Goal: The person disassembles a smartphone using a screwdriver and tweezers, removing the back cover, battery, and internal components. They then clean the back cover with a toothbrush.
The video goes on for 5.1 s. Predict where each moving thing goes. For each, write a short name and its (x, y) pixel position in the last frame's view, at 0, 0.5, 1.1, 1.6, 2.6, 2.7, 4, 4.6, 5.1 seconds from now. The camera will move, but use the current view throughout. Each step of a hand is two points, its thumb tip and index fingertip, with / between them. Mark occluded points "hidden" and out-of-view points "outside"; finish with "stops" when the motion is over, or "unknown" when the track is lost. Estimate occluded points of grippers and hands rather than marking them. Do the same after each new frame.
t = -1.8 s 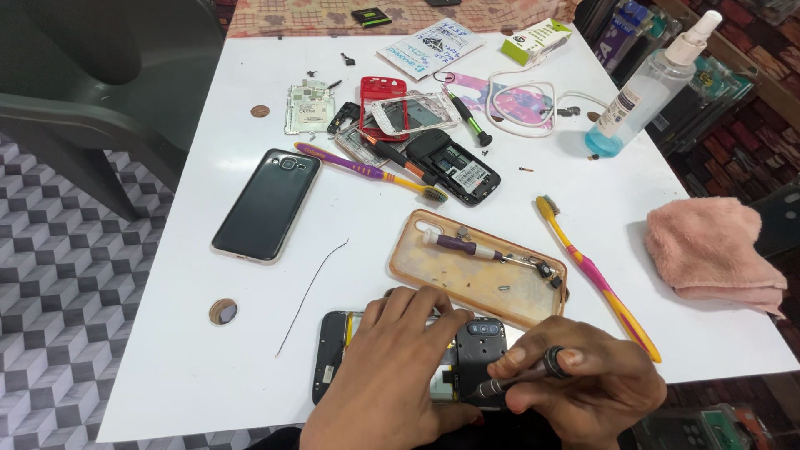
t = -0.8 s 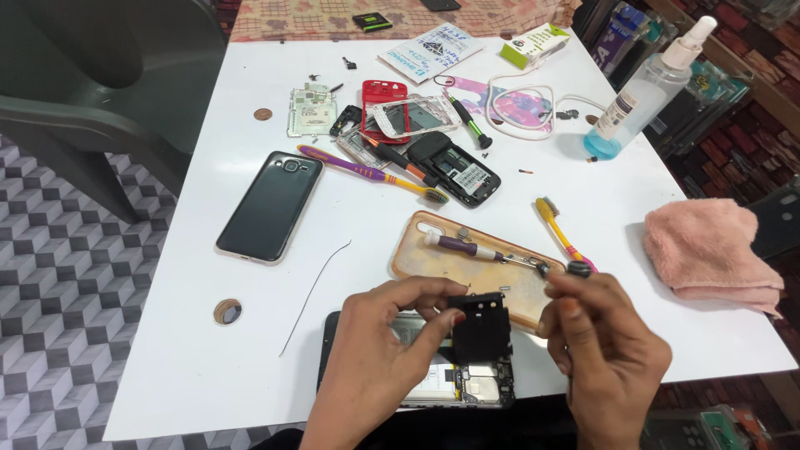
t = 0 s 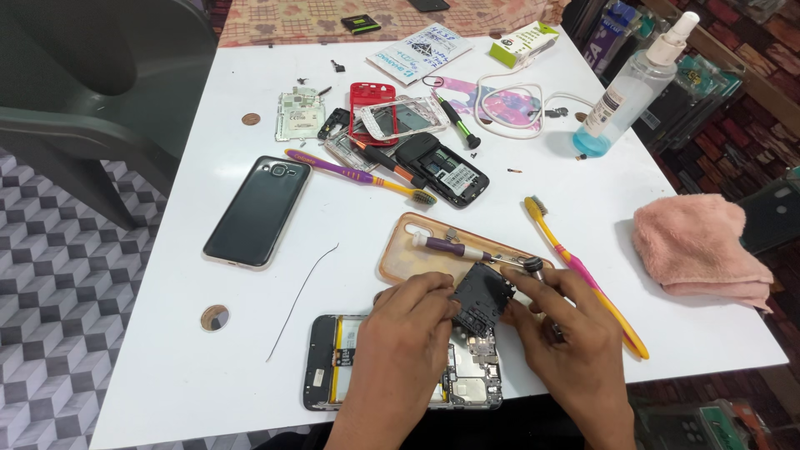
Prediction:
silver precision screwdriver: (540, 290) (548, 287) (546, 293) (545, 293) (545, 281) (542, 277) stops
black plastic motherboard cover: (480, 299) (490, 304) (491, 309) (492, 308) (498, 316) (497, 315) (510, 308) stops
left hand: (448, 321)/(452, 307) (455, 331)/(464, 310) (463, 338)/(470, 317) (463, 336)/(468, 319) (471, 341)/(470, 324) (471, 339)/(470, 325) (489, 333)/(482, 332) stops
right hand: (510, 308)/(510, 266) (533, 315)/(510, 250) (512, 310)/(508, 260) (512, 312)/(507, 268) (514, 283)/(513, 268) (509, 282)/(510, 264) (523, 284)/(510, 260) (523, 284)/(511, 265) (521, 285)/(503, 264)

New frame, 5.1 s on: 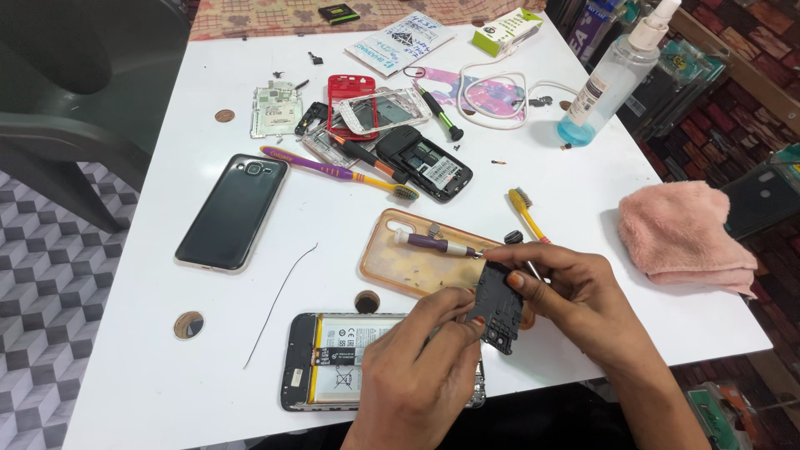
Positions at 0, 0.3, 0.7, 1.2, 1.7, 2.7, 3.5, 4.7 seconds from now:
silver precision screwdriver: (532, 267) (534, 267) (534, 267) (536, 267) (537, 265) (556, 228) (586, 231) hidden
black plastic motherboard cover: (498, 306) (497, 307) (498, 308) (499, 311) (488, 309) (499, 220) stops
left hand: (474, 329)/(465, 334) (475, 332)/(467, 334) (474, 333)/(465, 335) (475, 331)/(467, 333) (437, 324)/(441, 310) (475, 426)/(443, 312) (476, 424)/(447, 324) (436, 424)/(439, 308)
right hand: (508, 282)/(490, 260) (510, 283)/(499, 262) (510, 284)/(498, 265) (508, 283)/(501, 266) (512, 341)/(504, 292) (543, 252)/(527, 221) (572, 257)/(537, 224) (632, 368)/(628, 362)

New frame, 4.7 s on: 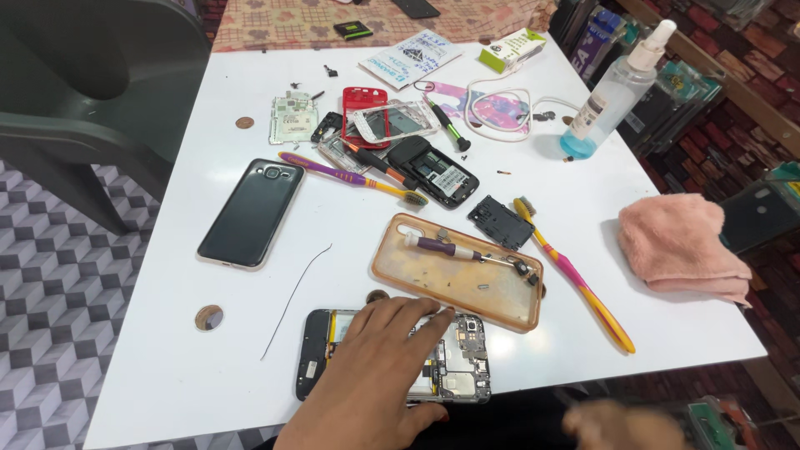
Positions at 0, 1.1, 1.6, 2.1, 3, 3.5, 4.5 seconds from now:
silver precision screwdriver: hidden (559, 420) (585, 446) (525, 396) (506, 384) (511, 387) (605, 381)
smartphone motherboard with metal shields: (464, 356) (464, 356) (464, 356) (468, 359) (464, 359) (468, 363) (563, 355)
left hand: (442, 422)/(445, 311) (475, 418)/(453, 311) (467, 418)/(457, 308) (462, 409)/(463, 309) (425, 367)/(456, 278) (431, 405)/(476, 299) (434, 409)/(463, 307)
right hand: (629, 368)/(625, 360) (598, 433)/(611, 420) (621, 439)/(604, 421) (492, 404)/(492, 376) (476, 393)/(486, 404) (482, 394)/(491, 407) (589, 384)/(585, 391)

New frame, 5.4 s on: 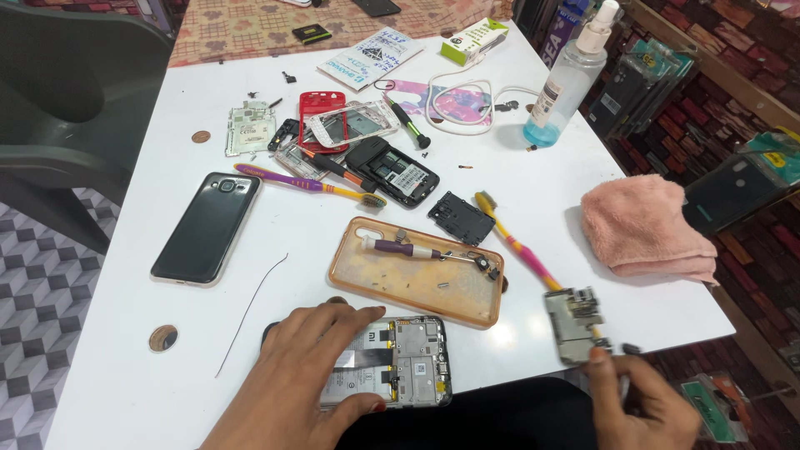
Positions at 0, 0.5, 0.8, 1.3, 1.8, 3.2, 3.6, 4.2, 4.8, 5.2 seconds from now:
silver precision screwdriver: (628, 363) (623, 368) (624, 376) (589, 368) (511, 381) (302, 361) (296, 355) (287, 348) (280, 342) (280, 353)
opened smartphone with exposed battery: (356, 363) (357, 362) (352, 367) (348, 363) (344, 365) (348, 381) (349, 384) (347, 383) (347, 375) (349, 374)
smartphone motherboard with metal shields: (575, 325) (569, 323) (550, 321) stops
yellow toothbrush with pink grip: (531, 260) (552, 253) stops
left hand: (377, 404)/(369, 312) (373, 404)/(360, 318) (315, 382)/(302, 302) (284, 399)/(265, 339) (281, 390)/(291, 327) (263, 440)/(283, 309) (262, 442)/(282, 312) stops
right hand: (595, 352)/(593, 364) (594, 351)/(593, 364) (590, 348)/(593, 374) (560, 371)/(547, 362) (470, 386)/(462, 358) (308, 355)/(313, 318) (294, 349)/(304, 304) (287, 359)/(307, 311) (284, 365)/(298, 306) (284, 381)/(297, 318)

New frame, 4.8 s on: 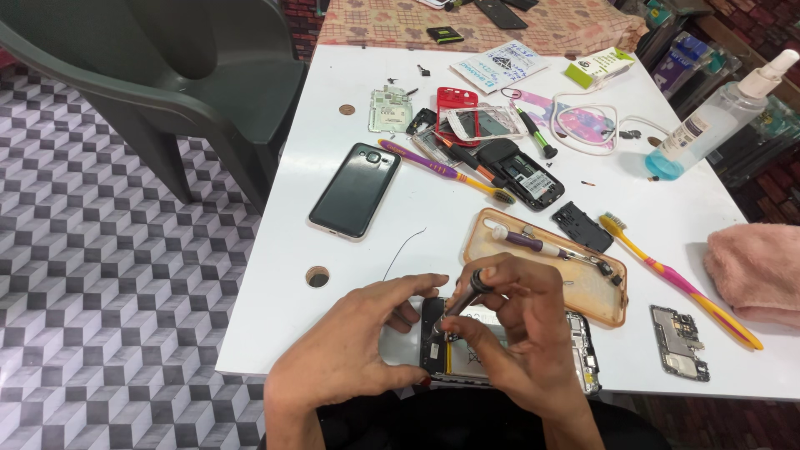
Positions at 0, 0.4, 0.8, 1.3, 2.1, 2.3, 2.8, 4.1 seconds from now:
silver precision screwdriver: (461, 301) (464, 310) (462, 303) (459, 303) (460, 309) (459, 318) (476, 297) (493, 325)
left hand: (421, 383)/(440, 280) (423, 384)/(440, 281) (423, 378)/(440, 279) (418, 381)/(441, 278) (423, 380)/(440, 275) (419, 383)/(439, 277) (422, 383)/(443, 279) (423, 348)/(428, 338)
right hand: (454, 323)/(492, 272) (455, 337)/(496, 281) (460, 326)/(493, 279) (450, 341)/(486, 280) (448, 342)/(489, 285) (453, 338)/(483, 288) (460, 321)/(513, 255) (471, 346)/(534, 297)

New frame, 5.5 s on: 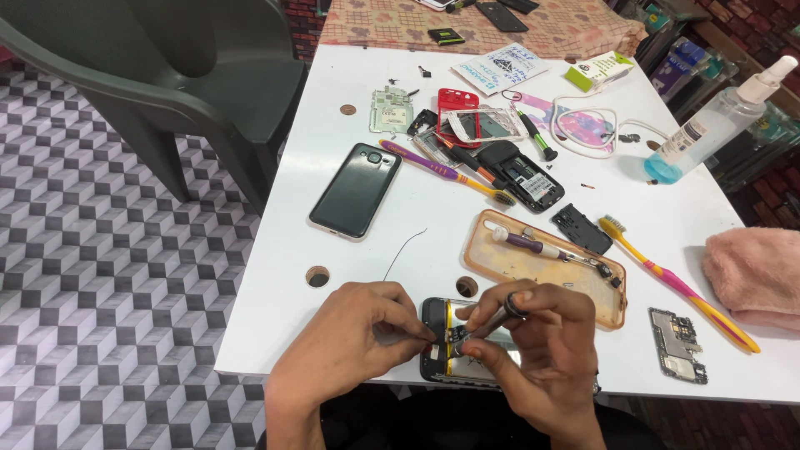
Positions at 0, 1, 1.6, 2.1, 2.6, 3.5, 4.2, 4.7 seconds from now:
silver precision screwdriver: (489, 324) (478, 336) (483, 320) (499, 319) (560, 331) (757, 375) (631, 418) (600, 385)
left hand: (422, 351)/(430, 338) (428, 351)/(426, 347) (430, 357)/(426, 353) (433, 368)/(435, 361) (441, 365)/(442, 357) (503, 270)/(506, 245) (459, 389)/(478, 288) (454, 394)/(460, 296)
right hand: (470, 348)/(516, 292) (467, 362)/(507, 308) (478, 348)/(522, 284) (487, 339)/(544, 278) (538, 345)/(630, 301) (735, 364)/(767, 368) (615, 413)/(645, 387) (606, 387)/(657, 378)

